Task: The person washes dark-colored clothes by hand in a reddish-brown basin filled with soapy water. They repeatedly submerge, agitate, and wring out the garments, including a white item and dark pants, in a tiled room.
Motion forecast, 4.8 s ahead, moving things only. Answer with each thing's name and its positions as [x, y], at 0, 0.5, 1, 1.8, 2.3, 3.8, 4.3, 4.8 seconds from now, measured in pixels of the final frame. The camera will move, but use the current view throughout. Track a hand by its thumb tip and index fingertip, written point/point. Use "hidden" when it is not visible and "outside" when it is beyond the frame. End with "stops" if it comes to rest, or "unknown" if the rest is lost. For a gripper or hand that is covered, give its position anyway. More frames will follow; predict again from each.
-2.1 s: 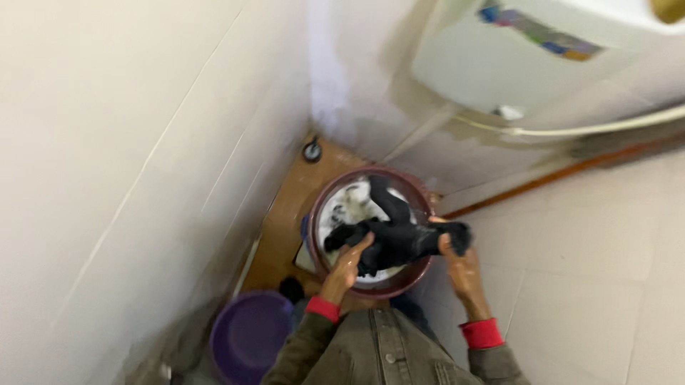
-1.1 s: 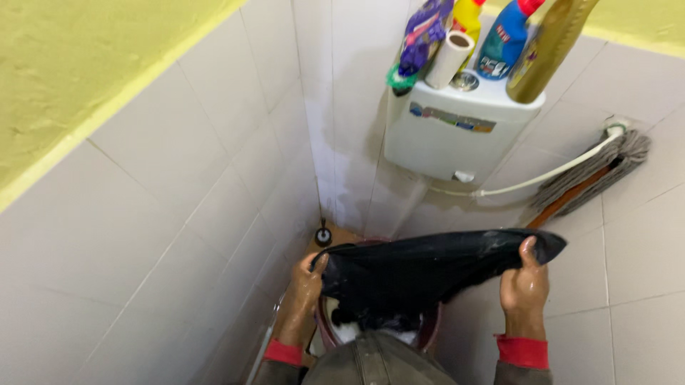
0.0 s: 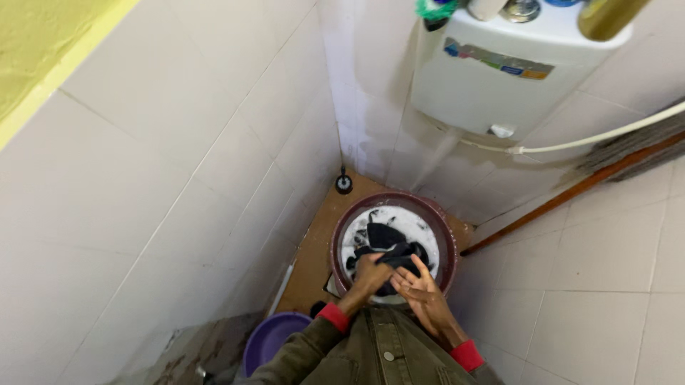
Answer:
wet black garment: [391, 255] [399, 272] [387, 256] [364, 243] [380, 254] [377, 249] [389, 250] [392, 253]
left hand: [392, 264]/[393, 262] [383, 263]/[389, 263] [361, 237]/[368, 222] [391, 263]/[401, 274] [396, 255]/[404, 264] [392, 259]/[391, 269] [400, 253]/[415, 256] [431, 275]/[424, 264]
right hand: [405, 284]/[413, 255] [414, 276]/[426, 234] [431, 255]/[424, 232] [389, 243]/[399, 239] [407, 248]/[409, 250] [393, 262]/[390, 238] [379, 269]/[385, 259] [405, 259]/[406, 236]

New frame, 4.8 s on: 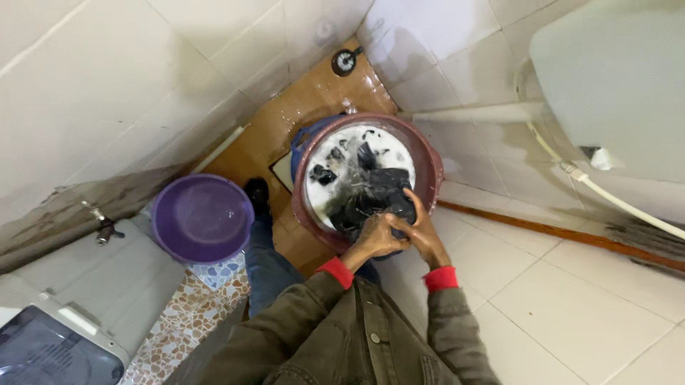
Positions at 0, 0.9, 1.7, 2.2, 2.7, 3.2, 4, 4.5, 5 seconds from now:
wet black garment: [380, 200] [393, 219] [395, 247] [420, 257] [403, 229] [397, 215] [390, 239] [407, 237] [368, 234]
left hand: [408, 245]/[404, 225] [386, 190]/[397, 195] [397, 213]/[396, 214] [408, 231]/[397, 227] [401, 254]/[424, 216] [392, 212]/[401, 207] [393, 228]/[394, 216] [414, 197]/[414, 199] [407, 173]/[403, 197]
right hand: [394, 219]/[406, 192] [415, 221]/[409, 232] [456, 255]/[439, 245] [468, 265]/[462, 256] [429, 237]/[415, 218] [384, 247]/[418, 211] [425, 261]/[438, 218] [460, 217]/[436, 223] [427, 234]/[414, 239]

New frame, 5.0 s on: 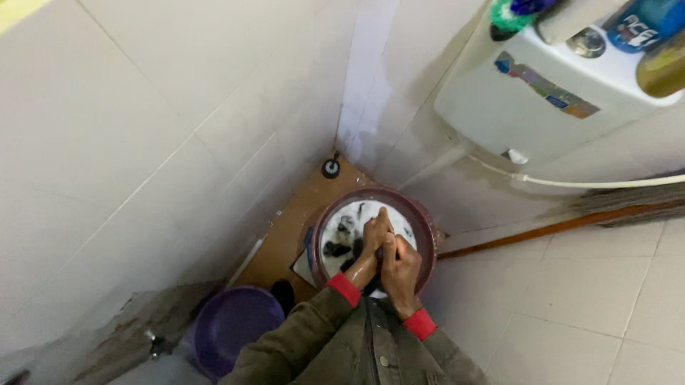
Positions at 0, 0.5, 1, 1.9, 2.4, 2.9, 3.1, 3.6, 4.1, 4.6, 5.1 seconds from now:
wet black garment: [366, 262] [361, 260] [378, 258] [372, 254] [373, 261] [368, 259] [381, 263] [380, 270] [384, 261] [374, 270] [368, 267]
left hand: [385, 211]/[391, 232] [400, 239]/[406, 251] [381, 244]/[388, 261] [392, 259]/[397, 264] [410, 287]/[405, 277] [384, 268]/[394, 267] [397, 268]/[396, 278] [405, 280]/[396, 275] [393, 256]/[404, 256] [422, 296]/[416, 275] [375, 265]/[386, 259]
right hand: [397, 234]/[395, 246] [410, 227]/[410, 246] [411, 269]/[408, 275] [380, 261]/[382, 266] [388, 262]/[390, 255] [374, 282]/[385, 286] [403, 251]/[407, 258] [398, 263]/[401, 252] [392, 259]/[401, 263] [394, 266]/[395, 260] [370, 299]/[377, 289]

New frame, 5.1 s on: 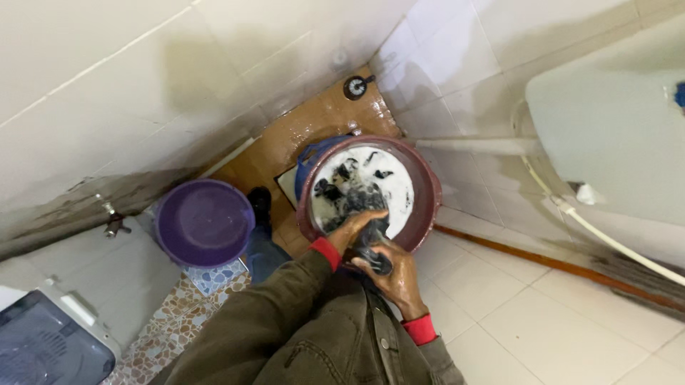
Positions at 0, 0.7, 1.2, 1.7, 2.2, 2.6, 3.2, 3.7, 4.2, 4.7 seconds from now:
wet black garment: [367, 222] [384, 221] [407, 236] [435, 253] [415, 245] [406, 243] [409, 257] [404, 235] [398, 230] [387, 226]
left hand: [372, 221]/[384, 217] [403, 253]/[381, 245] [400, 254]/[391, 193] [426, 251]/[426, 245] [423, 221]/[432, 223] [438, 237]/[442, 232] [393, 204]/[389, 194] [384, 190]/[382, 192] [408, 232]/[392, 241] [400, 236]/[400, 233]
right hand: [360, 260]/[370, 253] [409, 241]/[409, 236] [442, 238]/[426, 226] [474, 254]/[463, 233] [445, 252]/[437, 240] [382, 253]/[405, 232] [457, 281]/[455, 274] [448, 266]/[441, 256] [421, 229]/[411, 225] [438, 252]/[429, 234]

